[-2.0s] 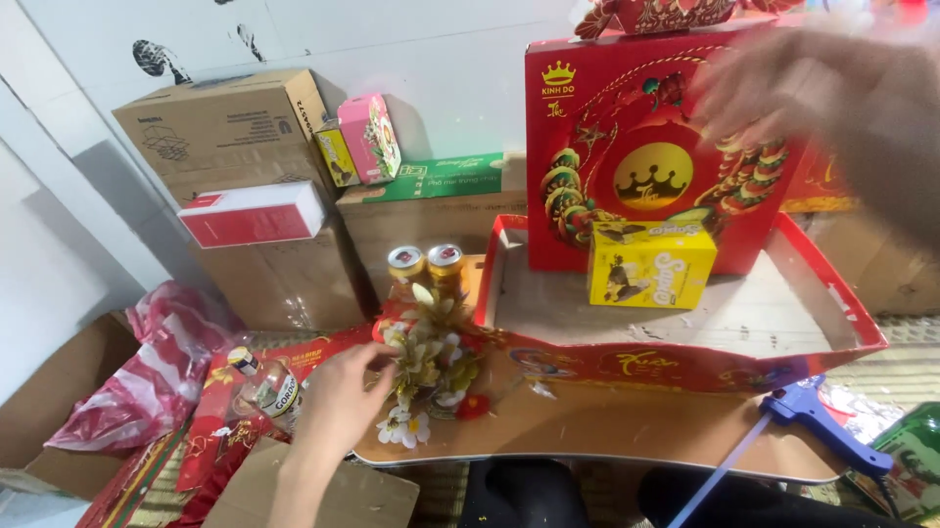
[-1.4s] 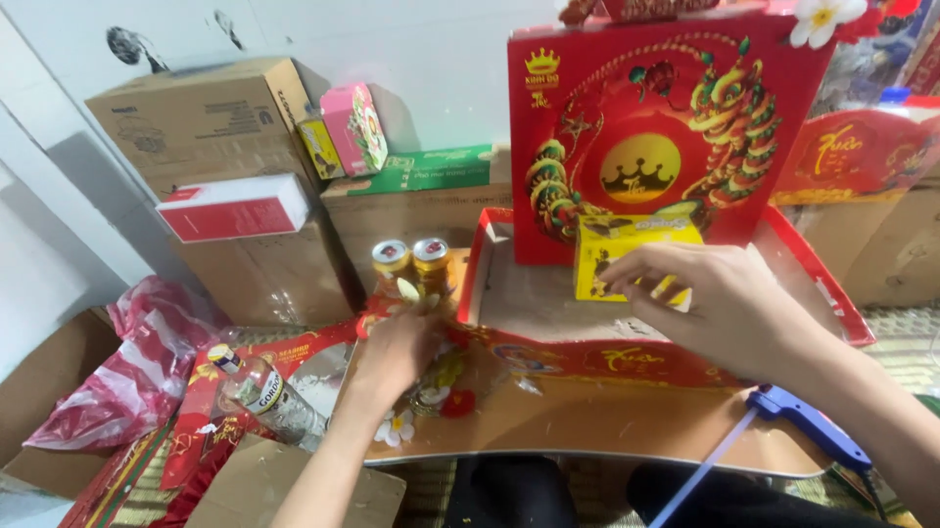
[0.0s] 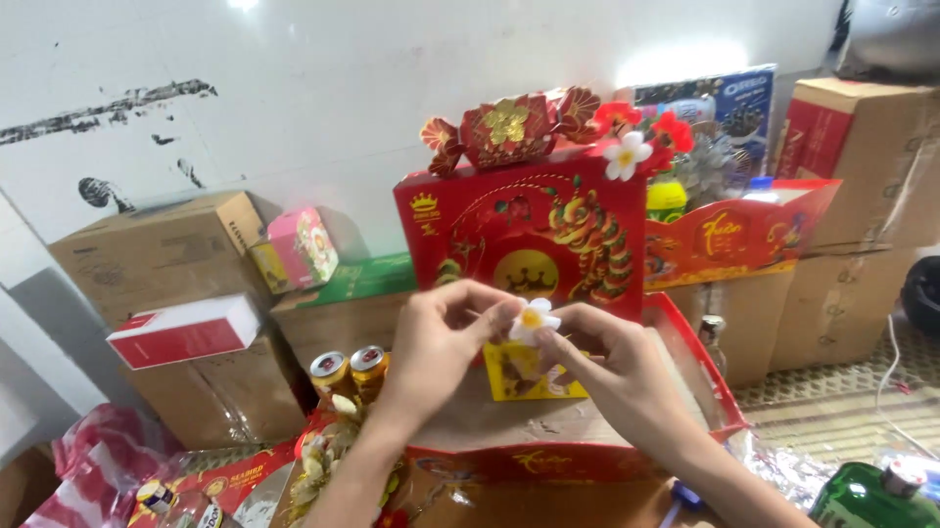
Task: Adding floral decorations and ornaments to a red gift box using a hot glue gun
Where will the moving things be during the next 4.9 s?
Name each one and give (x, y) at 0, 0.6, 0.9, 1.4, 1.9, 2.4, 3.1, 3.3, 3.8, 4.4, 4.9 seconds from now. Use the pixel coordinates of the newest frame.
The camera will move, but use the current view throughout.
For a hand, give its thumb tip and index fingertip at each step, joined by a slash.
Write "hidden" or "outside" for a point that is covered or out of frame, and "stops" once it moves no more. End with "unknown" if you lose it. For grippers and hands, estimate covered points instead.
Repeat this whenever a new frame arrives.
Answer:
white artificial blossom: (535, 320) (421, 327) (322, 431) (310, 454) stops
gold glitter artificial flower: (330, 473) (330, 473) (330, 473) (328, 474) (325, 476) (334, 448) (308, 458) (294, 470) (267, 455) (349, 461) (359, 465)
left hand: (527, 310)/(523, 306) (415, 341)/(423, 337) (311, 434)/(315, 432) (366, 440)/(366, 435) (323, 461)/(328, 442) (341, 440)/(355, 427) (294, 466)/(298, 465) (272, 468)/(278, 463) (249, 449)/(250, 442) (352, 424)/(365, 417) (347, 483)/(347, 485)
right hand: (538, 336)/(527, 329) (517, 351)/(513, 327) (493, 369)/(484, 342) (459, 402)/(446, 370) (454, 407)/(446, 388) (465, 409)/(453, 388) (462, 407)/(453, 388) (462, 406)/(452, 387) (463, 405)/(453, 387) (469, 406)/(459, 386) (461, 416)/(448, 398)

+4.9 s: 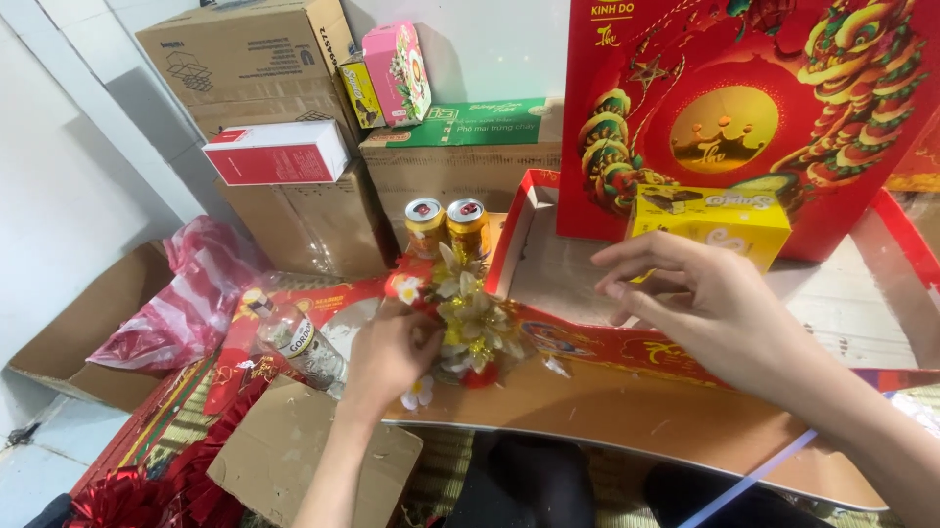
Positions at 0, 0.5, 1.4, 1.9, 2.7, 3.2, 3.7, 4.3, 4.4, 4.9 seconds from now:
red blossom sprig with brown stem: (427, 312) (408, 301) (455, 198) (662, 175) (737, 150) (732, 154) (716, 180) (768, 189) (793, 181) (749, 168)
left hand: (441, 333)/(439, 335) (441, 317)/(431, 319) (489, 202)/(483, 189) (710, 180)/(688, 179) (723, 235)/(700, 209) (709, 227)/(706, 218) (718, 229)/(720, 226) (644, 198)/(646, 203) (649, 201)/(646, 204) (590, 356)/(592, 354)
right hand: (613, 294)/(593, 270) (611, 295)/(590, 272) (612, 276)/(597, 266) (675, 241)/(667, 234) (715, 210)/(706, 200) (739, 210)/(718, 186) (715, 226)/(691, 208) (742, 227)/(713, 215) (744, 221)/(712, 211) (747, 218)/(709, 199)

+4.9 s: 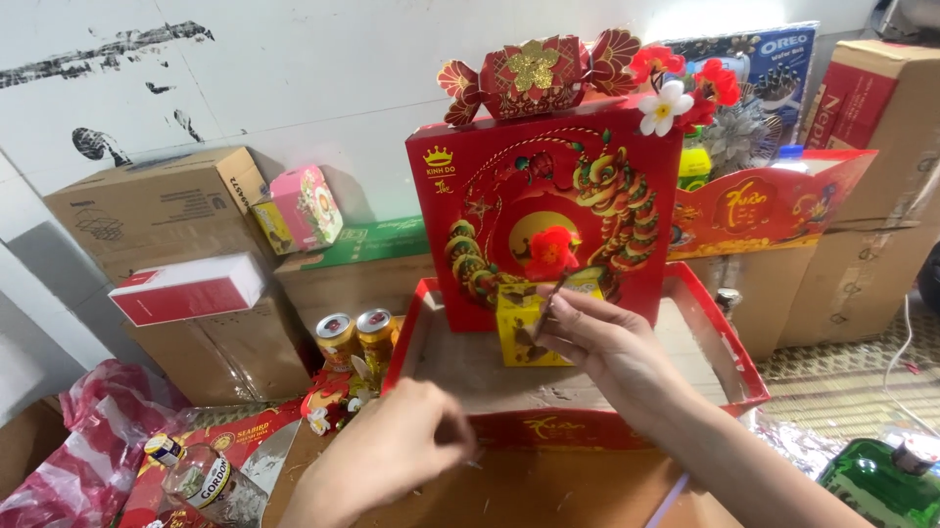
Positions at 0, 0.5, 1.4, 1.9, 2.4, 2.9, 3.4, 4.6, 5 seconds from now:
red blossom sprig with brown stem: (555, 268) (537, 256) (563, 274) (579, 275) (570, 270) (569, 259) (578, 261) (590, 276) (583, 267)
blue hot glue gun: hidden hidden (748, 466) (731, 460) (744, 451) (912, 392) (785, 359) (696, 375) (693, 373)
left hand: (465, 444)/(471, 442) (369, 419)/(383, 423) (565, 346)/(553, 330) (580, 342)/(571, 330) (564, 336)/(559, 331) (554, 327)/(556, 321) (558, 334)/(568, 320) (567, 352)/(563, 347) (561, 351)/(559, 340)
right hand: (559, 307)/(538, 293) (553, 304)/(544, 296) (659, 297)/(644, 279) (719, 460)/(749, 460) (745, 473)/(748, 463) (884, 410)/(857, 398) (811, 403)/(709, 383) (730, 412)/(646, 411) (726, 412)/(646, 413)

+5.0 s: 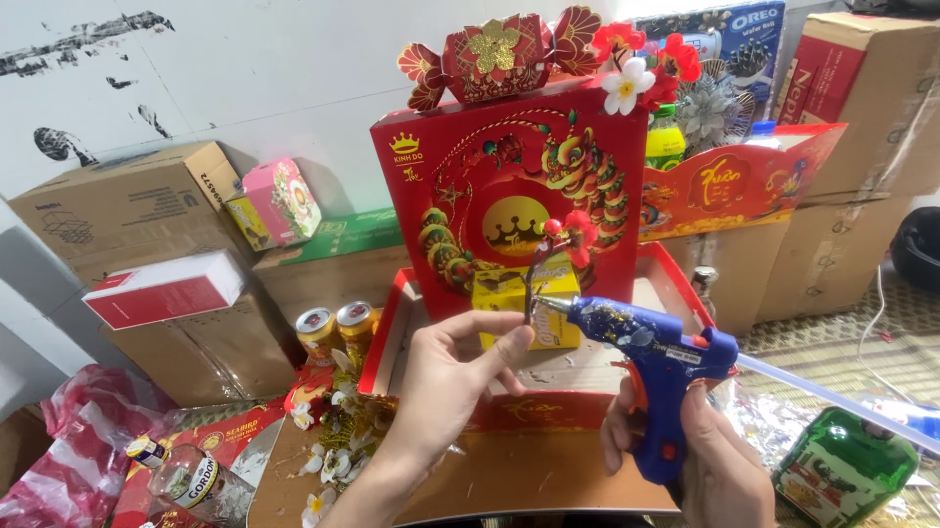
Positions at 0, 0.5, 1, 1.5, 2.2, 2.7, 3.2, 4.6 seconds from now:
red blossom sprig with brown stem: (552, 249) (543, 240) (534, 234) (569, 279) (629, 327) (612, 345) (487, 272) (472, 267)
blue hot glue gun: (661, 349) (651, 352) (652, 353) (744, 349) (739, 357) (709, 357) (676, 379) (671, 389)
left hand: (531, 333)/(531, 323) (523, 327)/(524, 314) (525, 324)/(525, 316) (561, 364)/(561, 357) (638, 415)/(627, 410) (592, 373)/(592, 353) (494, 302)/(494, 300) (476, 296)/(473, 290)
right hand: (694, 385)/(620, 391) (688, 388)/(618, 385) (686, 387)/(616, 406) (651, 380)/(645, 362) (644, 376)/(659, 355) (622, 385)/(638, 374) (629, 392)/(605, 415) (629, 402)/(616, 422)

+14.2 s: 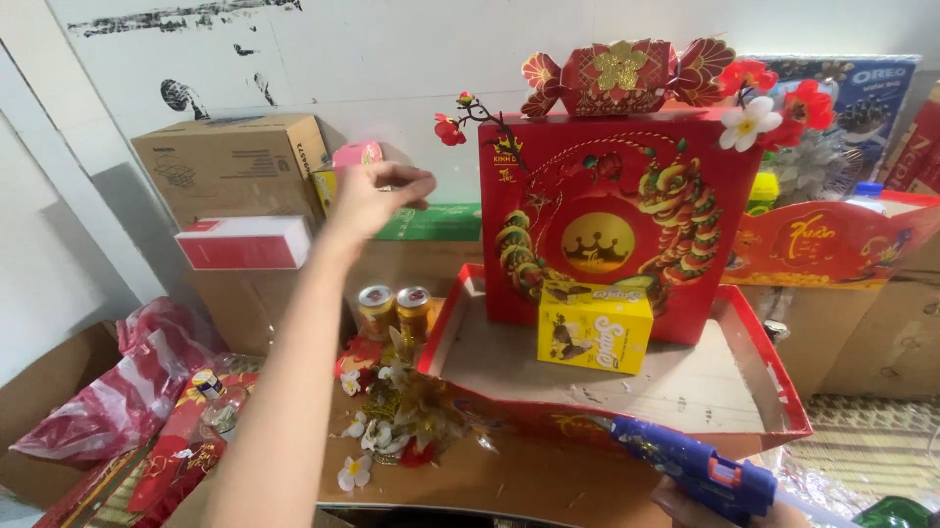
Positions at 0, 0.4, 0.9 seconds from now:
left hand: (436, 186)/(431, 179) (350, 312)/(342, 334) (364, 366)/(349, 361)
right hand: (660, 486)/(678, 462) (658, 493)/(666, 492) (650, 489)/(669, 507)

